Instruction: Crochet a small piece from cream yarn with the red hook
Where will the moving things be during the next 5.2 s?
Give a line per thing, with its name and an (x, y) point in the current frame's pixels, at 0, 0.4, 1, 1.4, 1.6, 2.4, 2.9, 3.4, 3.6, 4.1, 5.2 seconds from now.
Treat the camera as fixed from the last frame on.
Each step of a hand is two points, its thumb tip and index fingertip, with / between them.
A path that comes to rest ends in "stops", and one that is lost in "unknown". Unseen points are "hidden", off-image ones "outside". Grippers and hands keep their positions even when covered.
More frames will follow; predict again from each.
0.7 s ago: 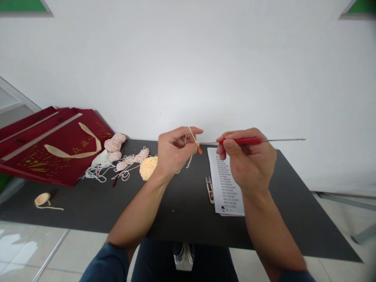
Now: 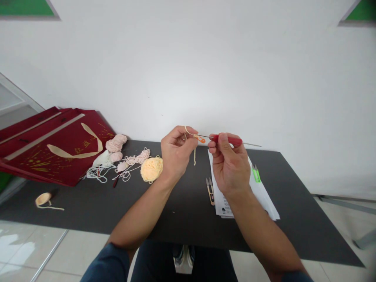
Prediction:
red crochet hook: (226, 139) (226, 139) (225, 139) (227, 139) (226, 139) (227, 141) (232, 139) (235, 138) (236, 139) (234, 140) (219, 140)
cream yarn crochet piece with orange stitch marker: (198, 139) (199, 138) (201, 137) (201, 141) (200, 138) (200, 139) (201, 140) (198, 140) (196, 142) (193, 149) (200, 139)
left hand: (198, 140)/(196, 134) (200, 138)/(197, 131) (202, 137)/(197, 126) (203, 140)/(201, 123) (202, 137)/(197, 121) (202, 137)/(197, 120) (203, 139)/(199, 122) (199, 139)/(197, 121) (198, 141)/(199, 124) (194, 150)/(203, 136) (200, 138)/(201, 126)

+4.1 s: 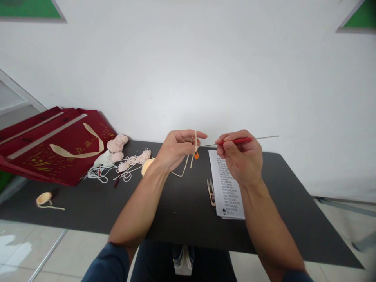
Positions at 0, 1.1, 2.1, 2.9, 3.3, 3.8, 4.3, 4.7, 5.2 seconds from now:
red crochet hook: (237, 141) (222, 141) (238, 143) (232, 158) (221, 158) (228, 144) (230, 150) (229, 152) (234, 148)
cream yarn crochet piece with orange stitch marker: (196, 150) (203, 140) (199, 141) (195, 136) (196, 134) (198, 136) (197, 140) stops
left hand: (197, 151)/(206, 137) (203, 139)/(205, 127) (199, 140)/(201, 130) (194, 136)/(193, 128) (198, 135)/(194, 123) (200, 138)/(197, 121) (199, 142)/(198, 126) (198, 139)/(197, 126) (196, 142)/(201, 133)
right hand: (224, 141)/(227, 141) (220, 137)/(218, 137) (226, 140)/(230, 141) (213, 152)/(218, 148) (205, 153)/(209, 147) (216, 143)/(220, 141) (214, 147)/(215, 144) (212, 148)/(213, 142) (215, 144)/(216, 143)

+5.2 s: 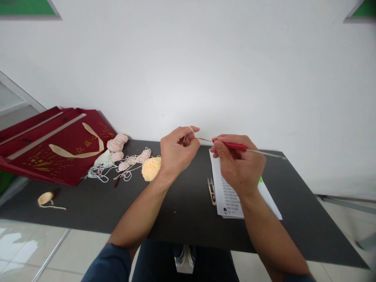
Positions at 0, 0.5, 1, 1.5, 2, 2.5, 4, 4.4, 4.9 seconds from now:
red crochet hook: (234, 146) (240, 144) (227, 138) (226, 137) (228, 137) (229, 137) (240, 140) stops
cream yarn crochet piece with orange stitch marker: (196, 139) (197, 150) (198, 139) (199, 138) (200, 137) (201, 135) (200, 139) (197, 141) (194, 146)
left hand: (195, 141)/(200, 131) (199, 152)/(202, 141) (200, 140)/(198, 134) (202, 139)/(202, 128) (203, 137)/(201, 122) (205, 135)/(202, 120) (201, 138)/(196, 118) (200, 140)/(200, 123) (195, 145)/(202, 131)
right hand: (215, 142)/(216, 140) (220, 143)/(226, 144) (221, 130)/(219, 135) (220, 129)/(218, 135) (221, 130)/(219, 134) (224, 129)/(222, 134) (224, 138)/(230, 136) (224, 140)/(229, 139) (223, 141)/(227, 140)

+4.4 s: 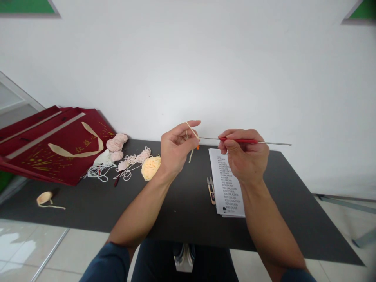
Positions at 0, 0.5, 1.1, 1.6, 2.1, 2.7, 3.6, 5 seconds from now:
red crochet hook: (241, 141) (239, 140) (240, 146) (222, 138) (222, 140) (222, 140) (234, 138) (232, 158)
cream yarn crochet piece with orange stitch marker: (198, 141) (194, 146) (191, 150) (202, 140) (206, 140) (202, 139) (198, 137) (196, 133)
left hand: (201, 140)/(200, 122) (195, 145)/(203, 131) (192, 149)/(204, 140) (204, 140)/(202, 134) (208, 140)/(207, 123) (207, 142)/(201, 127) (201, 138)/(196, 128) (197, 135)/(194, 129)
right hand: (224, 140)/(230, 139) (223, 141)/(227, 139) (221, 147)/(227, 145) (221, 132)/(220, 136) (218, 134)/(215, 137) (218, 134)/(215, 137) (226, 134)/(228, 137) (213, 150)/(219, 149)

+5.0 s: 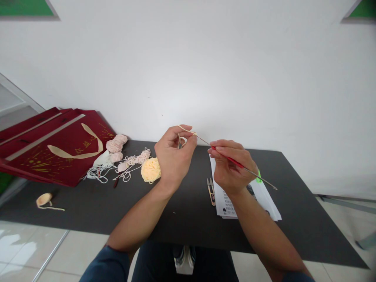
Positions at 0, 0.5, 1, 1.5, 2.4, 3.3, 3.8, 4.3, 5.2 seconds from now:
red crochet hook: (230, 159) (219, 165) (226, 143) (229, 152) (237, 137) (224, 138) (223, 151) (226, 140) (238, 144)
cream yarn crochet piece with orange stitch marker: (194, 134) (194, 134) (195, 135) (193, 138) (196, 144) (199, 137) (199, 136) (197, 136) (193, 142)
left hand: (195, 135)/(192, 130) (196, 134)/(190, 123) (198, 134)/(193, 119) (195, 138)/(191, 120) (198, 147)/(199, 132) (203, 138)/(197, 125) (201, 134)/(193, 120) (198, 134)/(195, 120) (196, 142)/(197, 128)
right hand: (211, 151)/(217, 150) (201, 154)/(206, 152) (214, 143)/(218, 139) (210, 148)/(214, 145) (227, 136)/(230, 138) (221, 131)/(219, 135) (208, 147)/(209, 139) (216, 139)/(218, 135) (220, 141)/(227, 141)

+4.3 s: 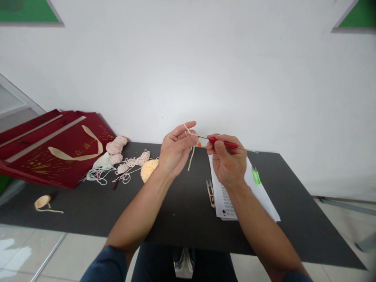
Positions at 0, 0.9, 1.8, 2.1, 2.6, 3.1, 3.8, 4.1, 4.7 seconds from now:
red crochet hook: (224, 143) (236, 146) (224, 140) (219, 142) (218, 142) (229, 143) (229, 157) (218, 168) (226, 145)
left hand: (198, 137)/(195, 123) (196, 145)/(197, 131) (195, 146)/(195, 138) (202, 143)/(201, 134) (203, 142)/(203, 132) (198, 141)/(197, 128) (192, 138)/(191, 127) (195, 135)/(189, 123) (199, 140)/(196, 125)
right hand: (215, 141)/(217, 138) (219, 144)/(225, 144) (221, 136)/(221, 138) (216, 138)/(215, 139) (214, 137)/(213, 139) (221, 139)/(224, 142) (211, 151)/(216, 148) (201, 157)/(204, 152) (214, 144)/(218, 142)

